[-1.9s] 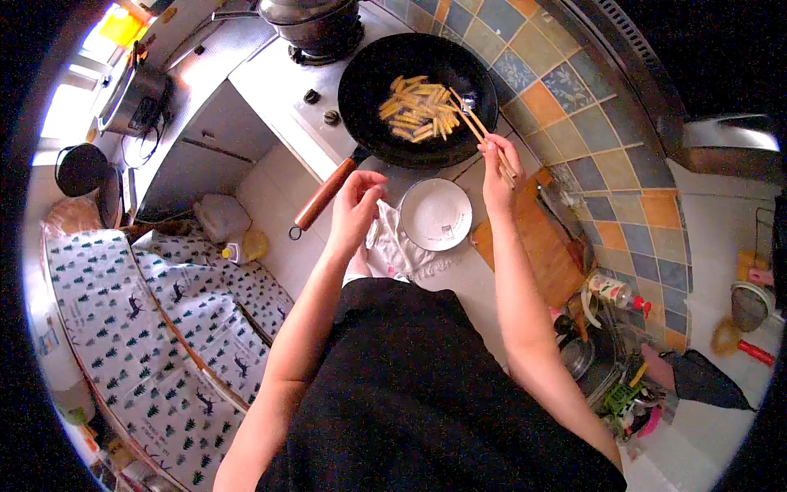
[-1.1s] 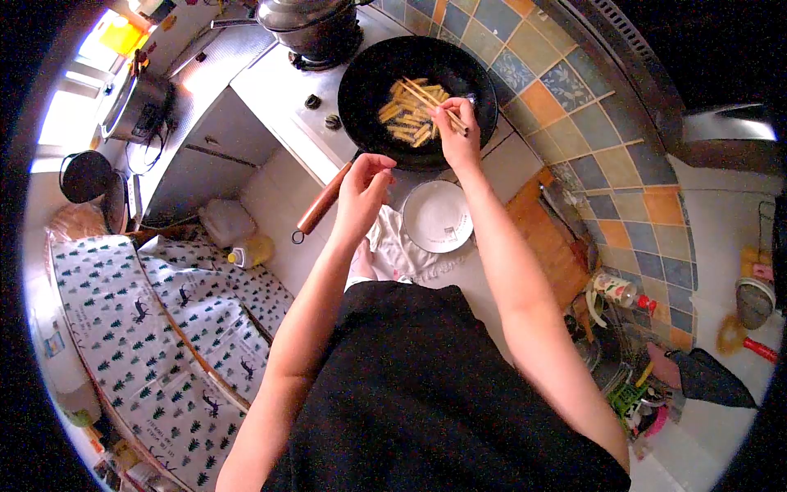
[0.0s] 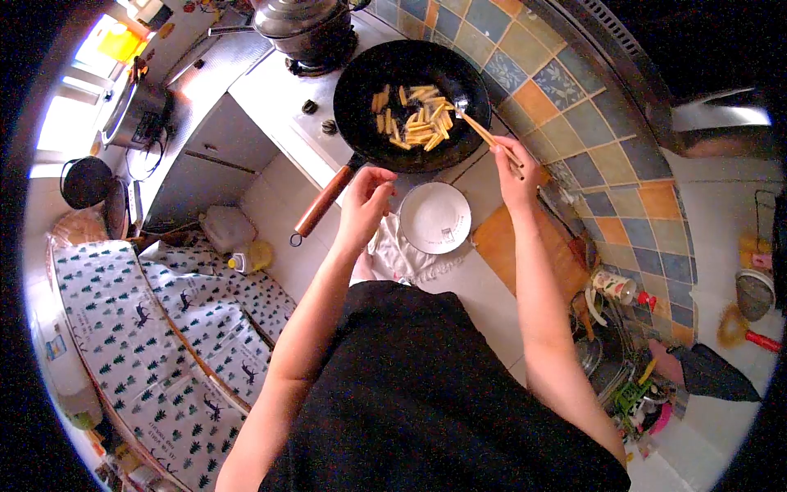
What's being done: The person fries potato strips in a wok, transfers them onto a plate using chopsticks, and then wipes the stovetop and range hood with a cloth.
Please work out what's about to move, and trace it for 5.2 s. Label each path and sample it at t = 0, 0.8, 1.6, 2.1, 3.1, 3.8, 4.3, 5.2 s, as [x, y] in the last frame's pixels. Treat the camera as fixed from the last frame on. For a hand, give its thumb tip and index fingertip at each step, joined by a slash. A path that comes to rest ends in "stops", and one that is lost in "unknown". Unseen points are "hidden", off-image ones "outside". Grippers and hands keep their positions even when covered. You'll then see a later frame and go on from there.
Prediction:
pair of wooden chopsticks: [489, 139] [463, 163] [488, 127] [469, 145] [428, 145] [478, 166] [482, 150] [436, 149]
right hand: [500, 147]/[497, 142] [482, 158]/[472, 159] [498, 128]/[492, 122] [487, 153]/[479, 146] [442, 148]/[432, 140] [488, 164]/[481, 159] [497, 155]/[490, 148] [452, 151]/[442, 143]

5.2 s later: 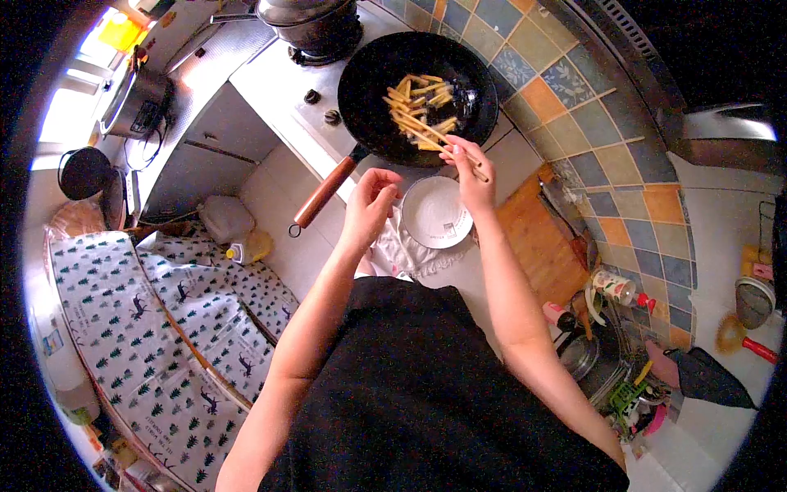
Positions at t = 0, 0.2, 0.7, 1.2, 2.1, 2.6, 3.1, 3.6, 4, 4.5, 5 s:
pair of wooden chopsticks: [443, 143] [465, 142] [498, 141] [486, 122] [472, 142] [481, 141] [493, 163] [505, 191] [515, 191] [491, 125] [485, 111]
pile of potato strips: [419, 108] [433, 106] [430, 108] [425, 109] [421, 107] [419, 112] [412, 121] [435, 127] [435, 127] [427, 113] [416, 106]
left hand: [395, 188]/[398, 180] [395, 188]/[398, 180] [398, 186]/[400, 179] [397, 187]/[398, 180] [391, 195]/[394, 188] [390, 201]/[394, 194] [371, 218]/[375, 208] [396, 226]/[399, 219] [397, 232]/[402, 223] [386, 224]/[388, 219] [371, 199]/[374, 193]
right hand: [460, 146]/[449, 138] [482, 147]/[473, 138] [511, 150]/[505, 139] [493, 125]/[489, 118] [483, 142]/[477, 141] [491, 147]/[488, 141] [514, 171]/[503, 164] [521, 192]/[511, 185] [527, 201]/[520, 192] [499, 131]/[495, 123] [497, 109]/[490, 106]

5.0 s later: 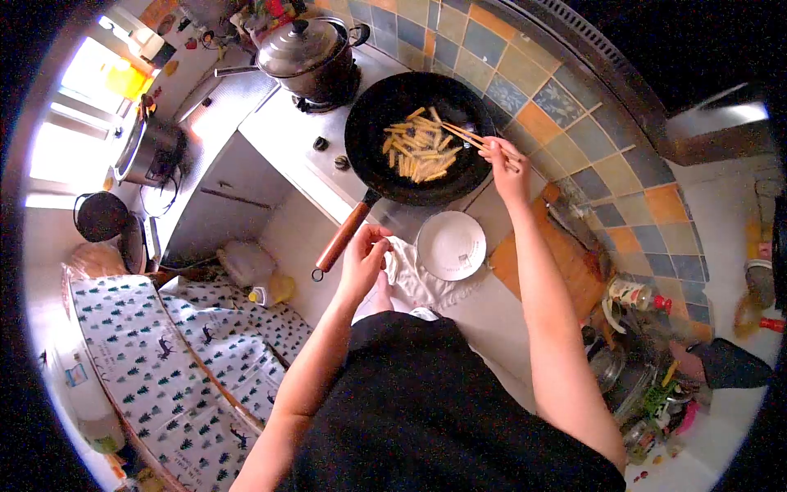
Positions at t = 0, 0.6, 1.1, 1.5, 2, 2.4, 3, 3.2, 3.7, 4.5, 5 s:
pair of wooden chopsticks: [483, 145] [492, 152] [484, 175] [480, 174] [441, 170] [468, 186] [402, 209] [389, 211] [390, 212] [413, 235] [433, 255]
left hand: [386, 241]/[389, 236] [387, 239]/[389, 234] [386, 242]/[389, 237] [382, 243]/[386, 237] [379, 241]/[383, 234] [347, 235]/[351, 227] [337, 169]/[335, 176] [347, 160]/[344, 173] [347, 162]/[341, 159] [323, 173]/[329, 150] [335, 237]/[344, 200]
right hand: [494, 142]/[487, 139] [509, 152]/[501, 150] [500, 173]/[490, 170] [498, 172]/[487, 168] [462, 169]/[454, 167] [507, 189]/[494, 187] [417, 222]/[413, 216] [401, 227]/[401, 221] [401, 242]/[402, 232] [424, 271]/[424, 258] [452, 279]/[449, 267]

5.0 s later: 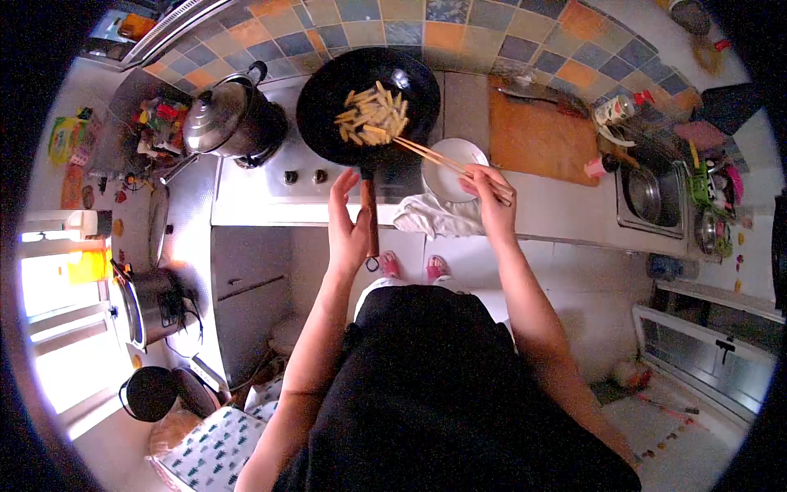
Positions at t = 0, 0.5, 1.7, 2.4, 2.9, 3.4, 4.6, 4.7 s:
pair of wooden chopsticks: [451, 166] [491, 168] [463, 169] stops
left hand: [364, 212]/[351, 175] [440, 243]/[440, 210] [371, 242]/[362, 215] [162, 311]/[155, 303] [139, 268]/[135, 260] [133, 213]/[131, 208] [135, 242]/[132, 236] [143, 254]/[139, 247]
right hand: [481, 171]/[471, 166] [492, 208]/[493, 196] [421, 224]/[403, 194] [163, 288]/[153, 283] [134, 221]/[133, 219] [137, 183]/[142, 179] [135, 210]/[136, 214] [139, 222]/[141, 226]

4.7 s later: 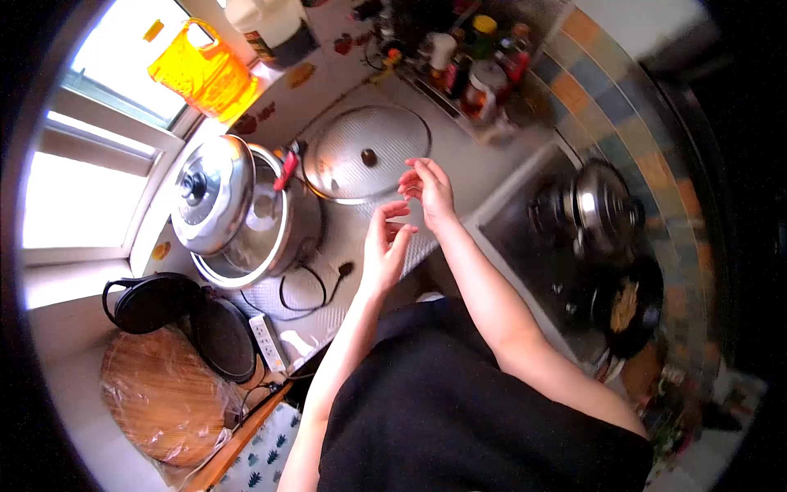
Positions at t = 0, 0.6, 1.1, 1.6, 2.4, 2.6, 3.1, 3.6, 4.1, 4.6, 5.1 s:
pair of wooden chopsticks: [617, 369] [617, 369] [617, 369] [617, 369] [636, 379] [655, 391] [660, 367] [642, 350] [647, 341] stops
white plate: [610, 364] [610, 364] [610, 364] [610, 364] [610, 363] [620, 374] [634, 414] [632, 415] [621, 405] stops
pile of potato strips: [625, 304] [625, 304] [625, 304] [625, 304] [625, 304] [625, 304] [625, 304] [627, 312] [631, 318] [636, 322] [636, 322]
left hand: [408, 229]/[403, 206] [529, 392]/[536, 381] [607, 436]/[612, 431] [602, 409]/[602, 403] [589, 374]/[592, 366] [599, 384]/[600, 375] [609, 423]/[609, 416] [604, 426]/[602, 417] [593, 416]/[591, 407] [587, 413]/[585, 405] [586, 416]/[584, 406]
right hand: [420, 161]/[410, 164] [542, 365]/[539, 361] [618, 417]/[617, 414] [617, 394]/[622, 389] [633, 387]/[636, 383] [651, 402]/[654, 396] [668, 369]/[664, 364] [652, 349]/[647, 347] [656, 341]/[649, 338] stops

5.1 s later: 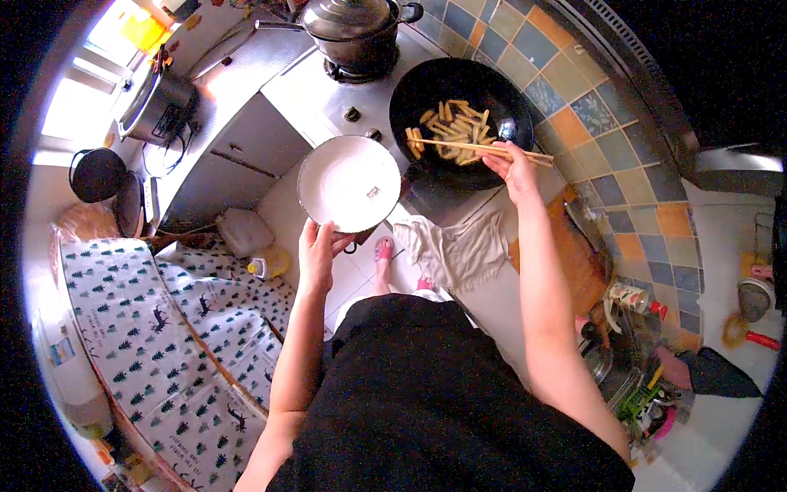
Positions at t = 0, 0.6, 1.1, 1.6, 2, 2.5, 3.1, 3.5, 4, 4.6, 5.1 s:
pair of wooden chopsticks: [482, 149] [497, 151] [488, 156] [500, 149] [475, 150] [505, 150] [487, 159] [486, 154] [494, 161] [519, 161] [502, 154]
white plate: [349, 183] [359, 184] [364, 181] [373, 169] [397, 134] [389, 118] [385, 120] [388, 123] [382, 119] [387, 124] [403, 126]
small bunch of fried potato strips: [414, 143] [419, 139] [423, 135] [428, 117] [399, 119] [382, 107] [377, 111] [380, 112] [373, 108] [377, 113] [394, 113]
fried potato strip: hidden hidden hidden hidden hidden hidden hidden hidden [435, 147] [455, 121] [417, 120]
left hand: [329, 223]/[333, 213] [336, 224]/[339, 216] [341, 219]/[344, 211] [353, 204]/[356, 196] [384, 166]/[384, 164] [380, 151]/[380, 146] [373, 154]/[372, 147] [377, 154]/[376, 148] [374, 152]/[372, 145] [377, 155]/[378, 151] [394, 157]/[392, 152]
right hand: [508, 141]/[494, 144] [509, 140]/[497, 144] [509, 150]/[496, 151] [531, 148]/[514, 146] [504, 145]/[486, 143] [534, 148]/[518, 146] [498, 150]/[489, 151] [504, 144]/[490, 148] [515, 155]/[502, 156] [545, 162]/[527, 158] [531, 153]/[514, 150]

